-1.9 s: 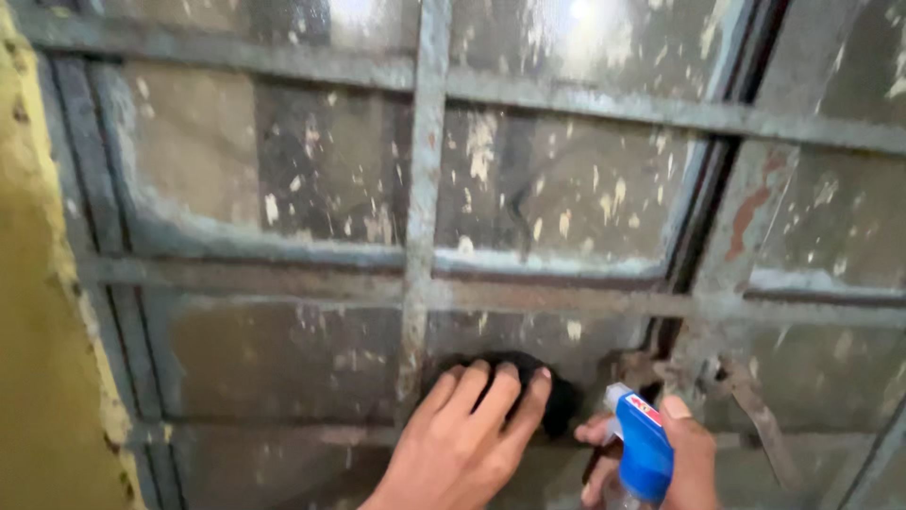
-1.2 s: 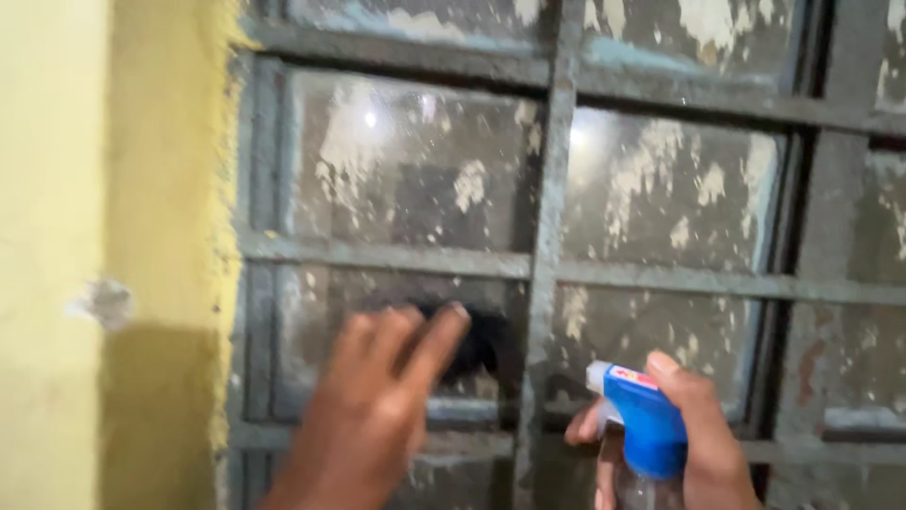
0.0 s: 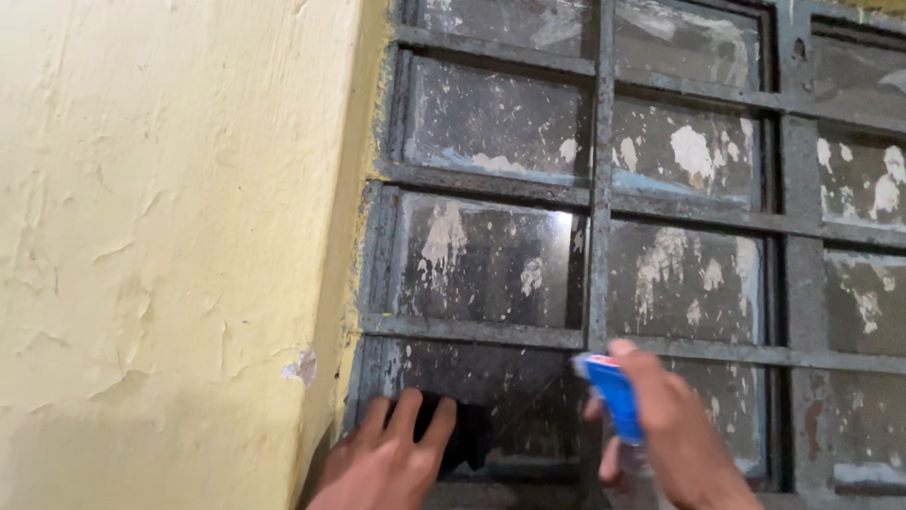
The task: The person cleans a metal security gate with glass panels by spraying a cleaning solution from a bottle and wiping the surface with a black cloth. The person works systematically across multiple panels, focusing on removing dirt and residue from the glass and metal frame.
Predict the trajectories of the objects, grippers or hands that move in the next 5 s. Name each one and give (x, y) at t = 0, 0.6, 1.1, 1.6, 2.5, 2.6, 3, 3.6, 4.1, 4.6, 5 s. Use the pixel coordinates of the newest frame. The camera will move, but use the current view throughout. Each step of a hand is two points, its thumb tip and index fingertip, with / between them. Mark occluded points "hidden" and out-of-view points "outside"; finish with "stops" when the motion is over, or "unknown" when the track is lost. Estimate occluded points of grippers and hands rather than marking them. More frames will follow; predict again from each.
black cloth: (460, 429) (539, 469) (534, 391) (472, 398) (489, 402) (518, 415) (545, 479) (524, 466) (513, 464) (526, 467) (517, 462)
clear spray bottle with blue nozzle: (623, 422) outside outside outside outside (663, 509) (654, 503) (635, 501) (644, 506) (640, 504) (639, 500)
left hand: (419, 449)/(443, 395) (507, 505)/(524, 438) (475, 414)/(515, 361) (402, 412)/(463, 360) (424, 410)/(480, 367) (455, 416)/(510, 375) (492, 470)/(521, 435) (467, 459)/(513, 425) (455, 460)/(487, 429) (467, 448)/(518, 422) (444, 457)/(498, 427)
right hand: (626, 350)/(595, 385) (681, 474)/(624, 487) (673, 478)/(611, 485) (695, 481)/(622, 490) (703, 436)/(632, 454) (696, 429)/(628, 437) (685, 427)/(619, 449) (659, 426)/(611, 456) (675, 434)/(612, 444) (665, 435)/(605, 458) (659, 432)/(604, 461)

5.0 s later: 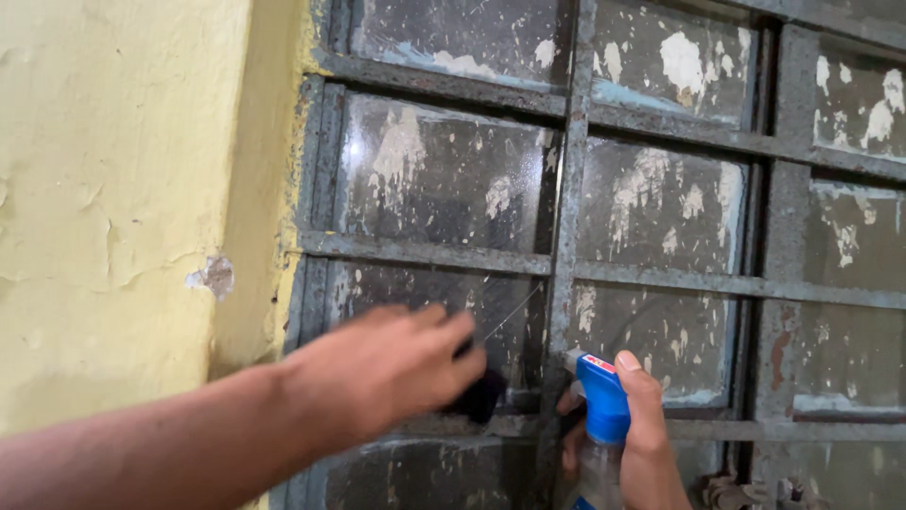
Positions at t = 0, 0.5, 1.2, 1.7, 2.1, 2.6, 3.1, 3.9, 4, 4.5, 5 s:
black cloth: (478, 394) (458, 406) (455, 348) (520, 374) (526, 368) (434, 156) (441, 155) (526, 172) (530, 198) (479, 147) (553, 203)
clear spray bottle with blue nozzle: (606, 429) (604, 429) (589, 435) (584, 414) (583, 405) (594, 338) (611, 221) (641, 271) (645, 276) (640, 279) (649, 295)
left hand: (397, 390)/(459, 358) (395, 394)/(452, 365) (388, 364)/(447, 315) (464, 356)/(481, 337) (466, 380)/(490, 352) (355, 159)/(426, 106) (359, 171)/(429, 105) (456, 181)/(505, 128) (473, 190)/(521, 153) (415, 149)/(485, 108) (498, 196)/(555, 167)
right hand: (631, 361)/(571, 393) (633, 362)/(573, 378) (613, 366)/(558, 402) (607, 362)/(559, 397) (606, 352)/(556, 390) (590, 268)/(554, 341) (603, 32)/(573, 148) (641, 198)/(604, 252) (650, 203)/(610, 244) (647, 201)/(612, 274) (660, 192)/(609, 277)

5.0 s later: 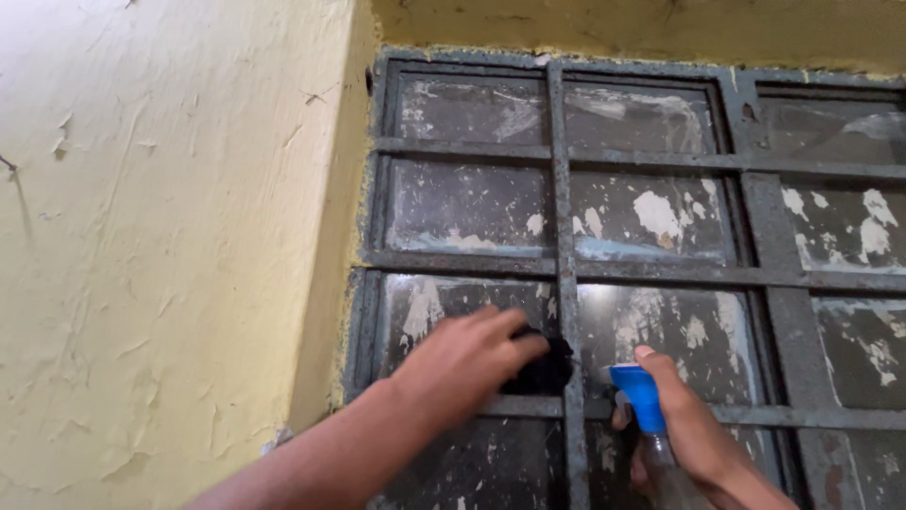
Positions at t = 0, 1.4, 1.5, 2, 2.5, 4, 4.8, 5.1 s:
black cloth: (541, 366) (478, 314) (495, 295) (534, 298) (429, 303) (533, 315) (468, 207) (446, 177)
clear spray bottle with blue nozzle: (657, 442) (649, 434) (650, 431) (641, 419) (648, 438) (642, 429) (662, 403) (699, 328)
left hand: (496, 364)/(537, 337) (442, 324)/(464, 300) (453, 307)/(475, 281) (492, 322)/(525, 285) (387, 326)/(404, 296) (501, 349)/(514, 307) (447, 227)/(468, 186) (431, 200)/(434, 165)
right hand: (639, 344)/(620, 425) (642, 351)/(622, 426) (642, 350)/(620, 427) (638, 349)/(620, 421) (638, 359)/(622, 399) (645, 374)/(618, 412) (659, 348)/(634, 384) (693, 262)/(656, 307)

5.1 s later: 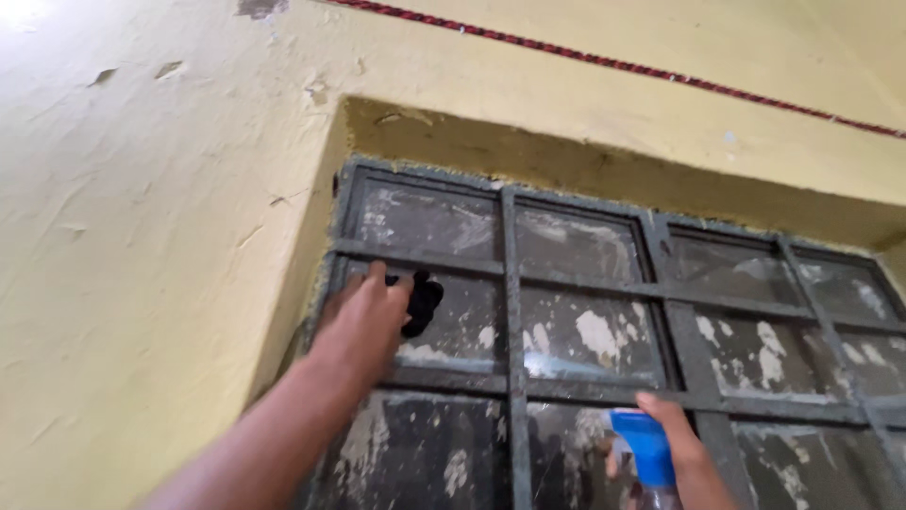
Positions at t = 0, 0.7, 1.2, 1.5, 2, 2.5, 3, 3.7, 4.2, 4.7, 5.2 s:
black cloth: (419, 302) (508, 320) (431, 305) (440, 309) (436, 308) (433, 305) (430, 305) (431, 306) (476, 292) (421, 276) (486, 301)
clear spray bottle with blue nozzle: (651, 463) (603, 411) (593, 411) (588, 412) (553, 391) (557, 368) (678, 374) (671, 397) (615, 423) (619, 426) (621, 446)
left hand: (403, 324)/(409, 290) (471, 332)/(486, 320) (415, 326)/(422, 291) (426, 328)/(424, 294) (429, 326)/(425, 286) (425, 324)/(424, 284) (420, 324)/(419, 285) (421, 325)/(422, 286) (465, 312)/(465, 286) (410, 308)/(434, 273) (466, 322)/(478, 288)
right hand: (641, 397)/(610, 438) (573, 297)/(562, 350) (569, 294)/(558, 343) (571, 289)/(553, 349) (536, 265)/(523, 339) (542, 242)/(533, 296) (612, 254)/(617, 307) (638, 280)/(627, 323) (607, 311)/(566, 359) (612, 312)/(570, 359) (609, 319)/(571, 364)

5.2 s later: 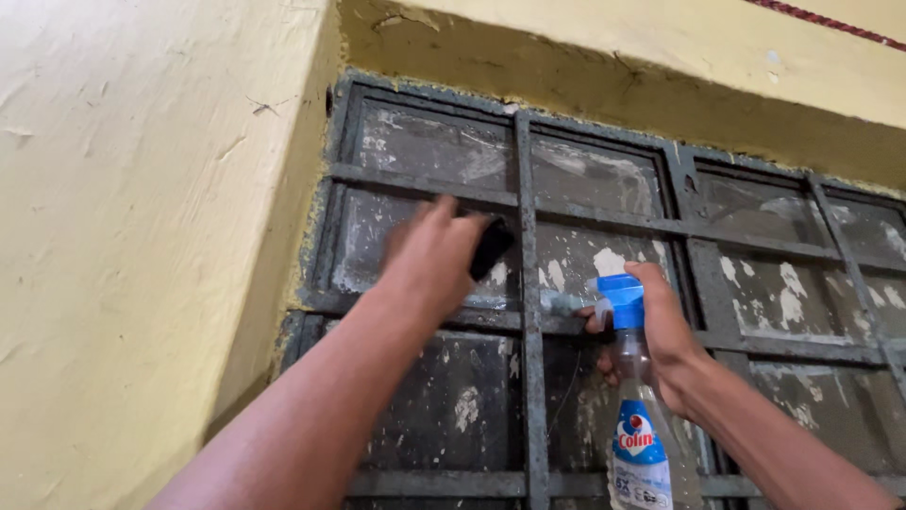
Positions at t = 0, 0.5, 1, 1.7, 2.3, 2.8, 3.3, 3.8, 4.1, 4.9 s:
black cloth: (490, 244) (403, 218) (402, 246) (445, 285) (515, 259) (471, 205) (630, 259) (623, 246) (667, 271) (675, 267)
clear spray bottle with blue nozzle: (638, 404) (647, 409) (648, 419) (658, 414) (670, 420) (735, 411) (736, 415) (738, 412) (742, 418) (736, 410)
left hand: (466, 268)/(481, 229) (385, 237)/(390, 195) (379, 270)/(388, 224) (420, 304)/(440, 273) (490, 286)/(498, 259) (454, 232)/(452, 192) (598, 270)/(608, 250) (604, 264)/(605, 242) (642, 283)/(638, 265) (643, 265)/(644, 252)
right hand: (633, 264)/(584, 315) (643, 260)/(589, 311) (638, 265)/(584, 314) (638, 269)/(586, 315) (651, 270)/(600, 317) (694, 270)/(651, 320) (704, 275)/(665, 323) (699, 271)/(675, 332) stops

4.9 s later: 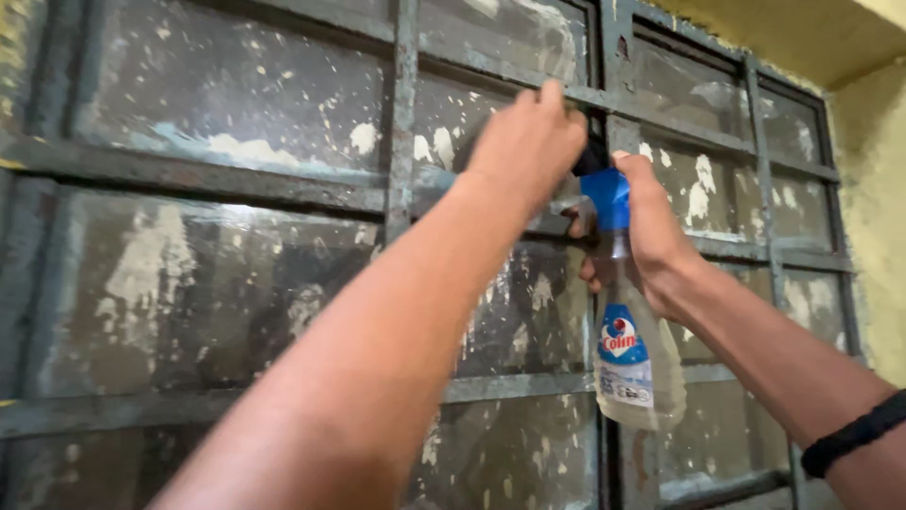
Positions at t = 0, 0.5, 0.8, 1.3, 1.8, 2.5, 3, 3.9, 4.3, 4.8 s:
black cloth: (589, 150) (574, 173) (525, 161) (523, 174) (526, 157) (538, 178) (561, 138) (526, 133) (599, 174) (522, 164)
clear spray bottle with blue nozzle: (624, 315) (630, 314) (626, 317) (608, 273) (612, 279) stops
left hand: (555, 146)/(558, 129) (533, 178)/(543, 154) (470, 169)/(486, 142) (475, 204)/(479, 161) (477, 172)/(480, 154) (492, 181)/(504, 156) (514, 136)/(525, 114) (479, 135)/(493, 116) (576, 157)/(585, 147) (484, 182)/(496, 138)
right hand: (623, 153)/(577, 221) (627, 155)/(583, 208) (621, 159)/(574, 215) (636, 116)/(582, 165) (652, 123)/(593, 189) (661, 133)/(599, 202) (649, 133)/(590, 211) (655, 123)/(591, 198) (659, 129)/(602, 199) (651, 131)/(594, 192)

